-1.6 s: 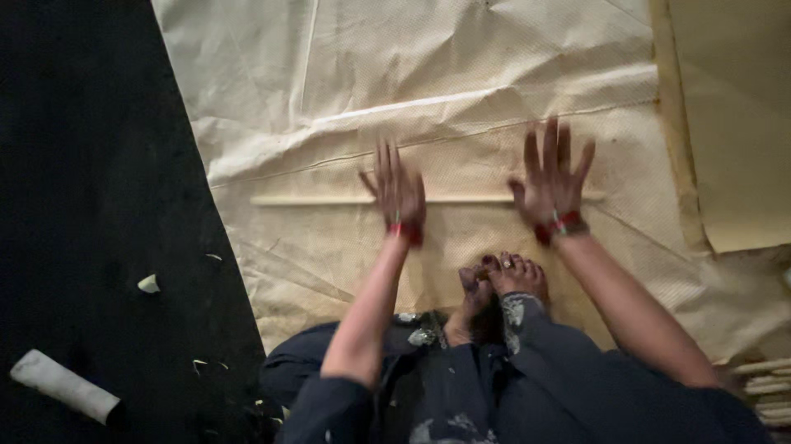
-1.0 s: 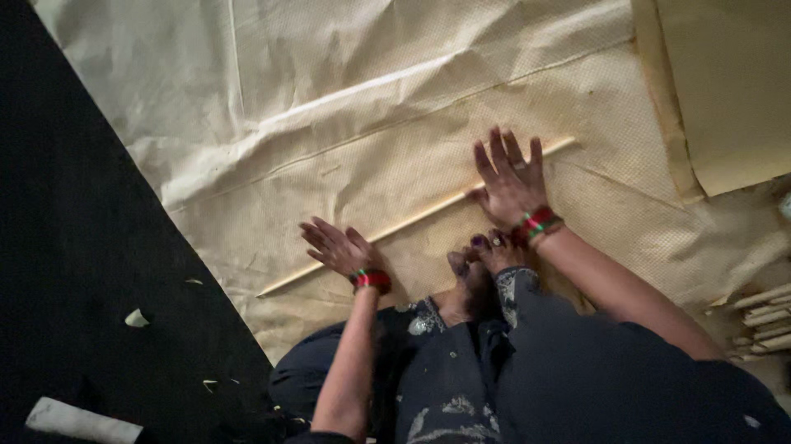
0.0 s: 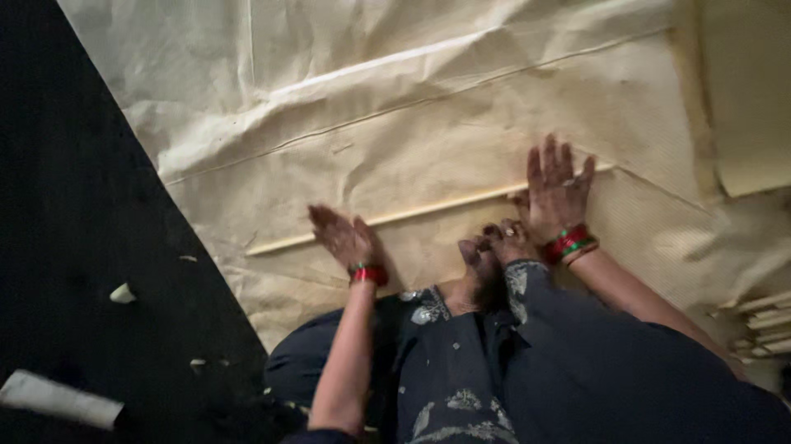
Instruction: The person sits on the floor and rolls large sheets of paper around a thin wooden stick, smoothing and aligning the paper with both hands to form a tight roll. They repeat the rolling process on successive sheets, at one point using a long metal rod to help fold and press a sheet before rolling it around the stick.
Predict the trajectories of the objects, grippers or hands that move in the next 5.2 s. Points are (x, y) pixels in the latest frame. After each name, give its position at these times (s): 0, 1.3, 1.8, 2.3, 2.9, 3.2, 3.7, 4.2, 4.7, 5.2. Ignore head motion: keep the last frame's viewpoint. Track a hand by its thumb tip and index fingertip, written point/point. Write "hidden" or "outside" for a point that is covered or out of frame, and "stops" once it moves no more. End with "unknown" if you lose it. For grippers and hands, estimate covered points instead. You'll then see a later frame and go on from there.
thin rolled paper tube: (433, 207) (443, 166) (439, 197) (428, 184) (430, 190) (426, 211) (418, 166) (431, 222) (417, 170) (429, 193)
left hand: (358, 213)/(319, 201) (290, 136)/(241, 118) (329, 225)/(306, 222) (288, 225)/(250, 219) (338, 226)/(296, 221) (432, 196)/(400, 173) (402, 120)/(367, 92) (368, 224)/(346, 212) (335, 127)/(293, 109) (446, 189)/(432, 182)
right hand: (514, 192)/(535, 143) (530, 119)/(566, 65) (541, 194)/(559, 150) (478, 152)/(496, 91) (522, 159)/(542, 104) (523, 198)/(545, 154) (503, 118)/(534, 64) (493, 232)/(499, 180) (469, 128)/(485, 67) (619, 154)/(644, 142)

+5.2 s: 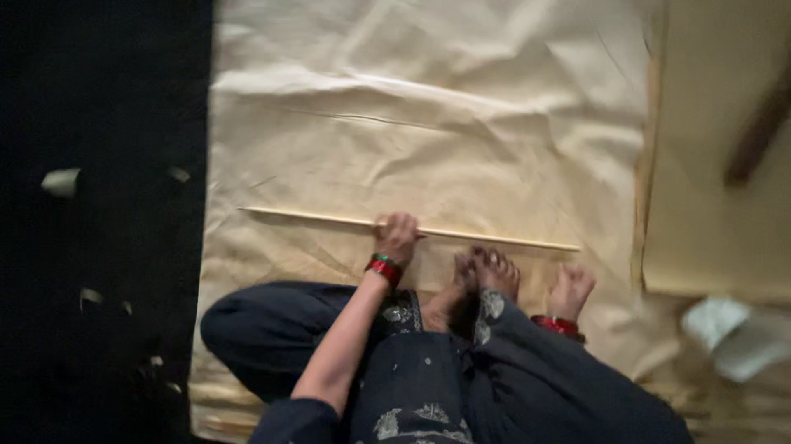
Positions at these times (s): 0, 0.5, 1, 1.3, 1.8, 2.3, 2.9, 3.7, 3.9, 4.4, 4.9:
thin rolled paper tube: (412, 231) (655, 199) (642, 159) (514, 237) (197, 353) (259, 232) (717, 401) hidden hidden hidden hidden
long thin metal rod: hidden hidden hidden hidden (658, 172) (559, 84) (536, 35) stops
dark brown wooden bar: (761, 126) (761, 126) (761, 126) (761, 126) (761, 126) (761, 126) (761, 126) (761, 126) (761, 126) (761, 126) outside
large tan paper sheet: (719, 148) (719, 148) (719, 148) (719, 148) (719, 148) (719, 148) (719, 148) (719, 148) (719, 148) outside outside
left hand: (427, 233)/(417, 223) (681, 225)/(641, 199) (563, 228)/(533, 213) (406, 324)/(384, 321) (186, 342)/(184, 350) (234, 241)/(230, 246) (420, 201)/(420, 173) (430, 196)/(436, 176) (475, 200)/(486, 184) (630, 189)/(618, 178) (638, 167)/(612, 171)
right hand: (562, 259)/(579, 258) (773, 167)/(788, 167) outside outside outside (568, 210)/(584, 181) (658, 400)/(664, 394) (638, 233)/(655, 223) (607, 208)/(625, 195) (635, 225)/(645, 239) (686, 169)/(746, 172)

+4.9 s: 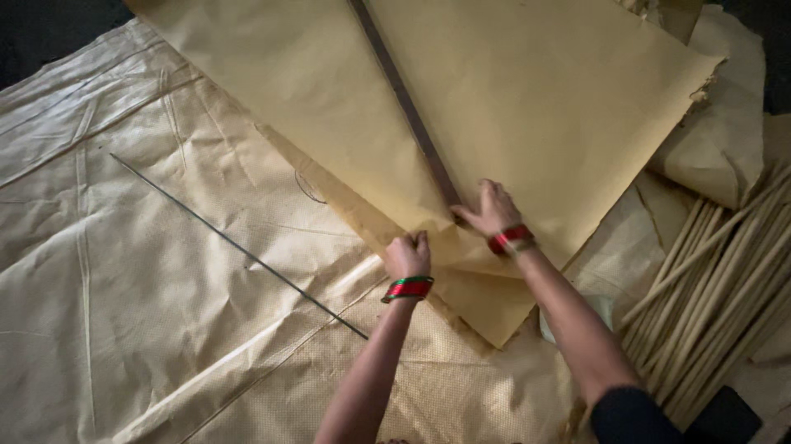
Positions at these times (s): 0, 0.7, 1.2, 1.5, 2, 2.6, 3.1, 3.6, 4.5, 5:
long thin metal rod: (239, 247) hidden hidden hidden hidden hidden (344, 191) (190, 402) hidden hidden
dark brown wooden bar: (403, 99) (451, 95) (436, 170) stops
large tan paper sheet: (445, 105) (361, 212) (215, 315) (168, 363) (104, 394) outside hidden outside (85, 365) outside
left hand: (425, 229)/(417, 242) (205, 371)/(208, 364) outside outside outside outside outside outside unknown
right hand: (450, 206)/(481, 175) (505, 179)/(523, 171) (434, 238)/(441, 219) (413, 296)/(414, 276) (375, 298)/(375, 280) (366, 281)/(368, 272) (370, 186)/(363, 188) (323, 288)/(311, 281) (350, 390)/(333, 359) (310, 377)/(299, 333)

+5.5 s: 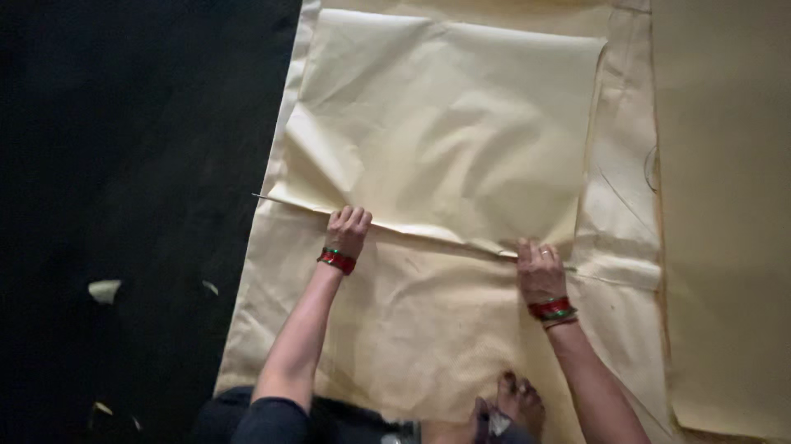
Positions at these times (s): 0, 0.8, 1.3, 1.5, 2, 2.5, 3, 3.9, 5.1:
long thin metal rod: (414, 237) (437, 318) (434, 312) (431, 315) (435, 319) (452, 314) (431, 321) (440, 321) (442, 321)
large tan paper sheet: (439, 142) (439, 200) (440, 202) (435, 217) (438, 225) (452, 225) (438, 236) (441, 235) (444, 239)
left hand: (364, 222)/(364, 220) (402, 289)/(383, 263) (417, 306)/(415, 299) (359, 305)/(352, 300) (425, 315)/(424, 310) (405, 297)/(400, 292) (338, 317)/(319, 311) (396, 324)/(387, 313) (349, 316)/(347, 316)
right hand: (527, 258)/(526, 242) (524, 316)/(546, 284) (431, 308)/(429, 301) (492, 308)/(507, 314) (449, 321)/(446, 313) (485, 319)/(477, 309) (539, 332)/(559, 325) (479, 325)/(474, 318) (565, 332)/(564, 331)

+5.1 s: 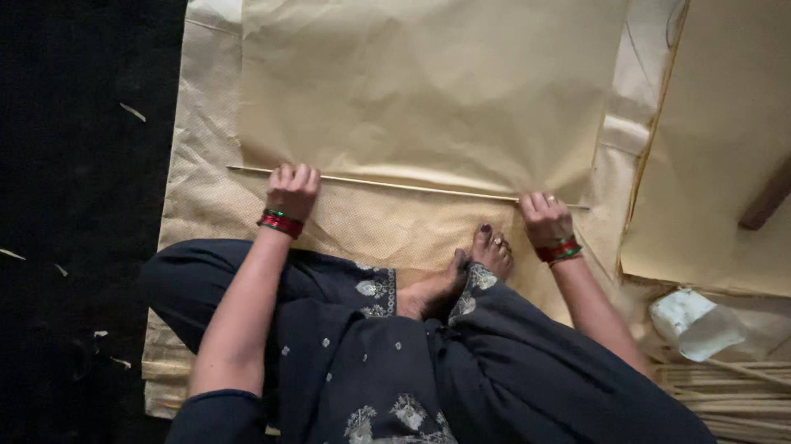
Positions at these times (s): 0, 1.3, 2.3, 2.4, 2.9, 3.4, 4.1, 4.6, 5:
large tan paper sheet: (423, 96) (433, 97) (401, 122) (401, 119) (416, 102) (431, 95) (401, 115) (424, 126) (439, 118)
left hand: (310, 177)/(308, 177) (372, 159)/(363, 144) (393, 216)/(381, 208) (395, 209)/(384, 204) (393, 193)/(398, 181) (410, 181)/(403, 170) (389, 199)/(379, 191) (403, 201)/(394, 191) (421, 185)/(410, 173)
right hand: (527, 204)/(526, 203) (495, 156)/(548, 142) (417, 180)/(453, 152) (417, 167)/(453, 137) (428, 180)/(467, 158) (448, 126)/(486, 101) (448, 156)/(491, 129) (433, 186)/(472, 163) (444, 126)/(484, 107)

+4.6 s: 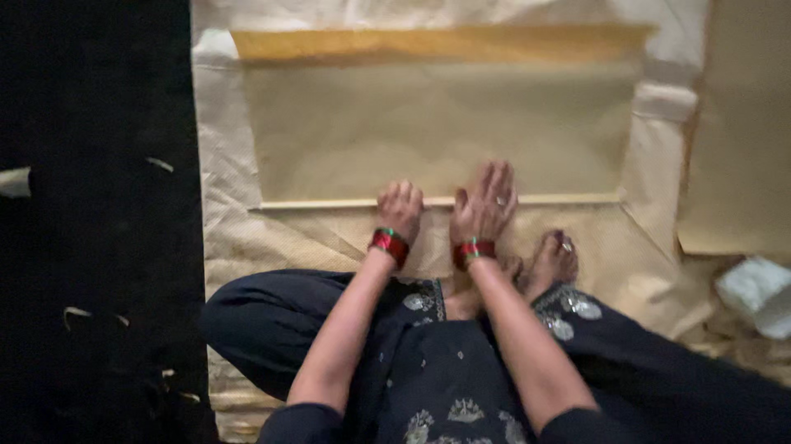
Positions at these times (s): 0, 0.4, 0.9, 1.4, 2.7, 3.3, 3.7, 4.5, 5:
large tan paper sheet: (441, 121) (456, 110) (453, 158) (451, 134) (444, 201) (451, 154) (448, 119) (388, 203) (376, 156)
left hand: (430, 200)/(419, 191) (447, 182)/(433, 172) (449, 218)/(436, 207) (443, 173)/(439, 161) (449, 180)/(436, 140) (436, 99)/(408, 58) (430, 45)/(391, 3) (358, 208)/(345, 200) (360, 160)/(338, 150)
right hand: (460, 182)/(498, 152) (463, 117)/(503, 90) (469, 187)/(503, 159) (471, 146)/(503, 115) (452, 175)/(487, 144) (457, 119)/(495, 87) (450, 79)/(492, 45) (495, 177)/(532, 146) (482, 77)/(523, 43)

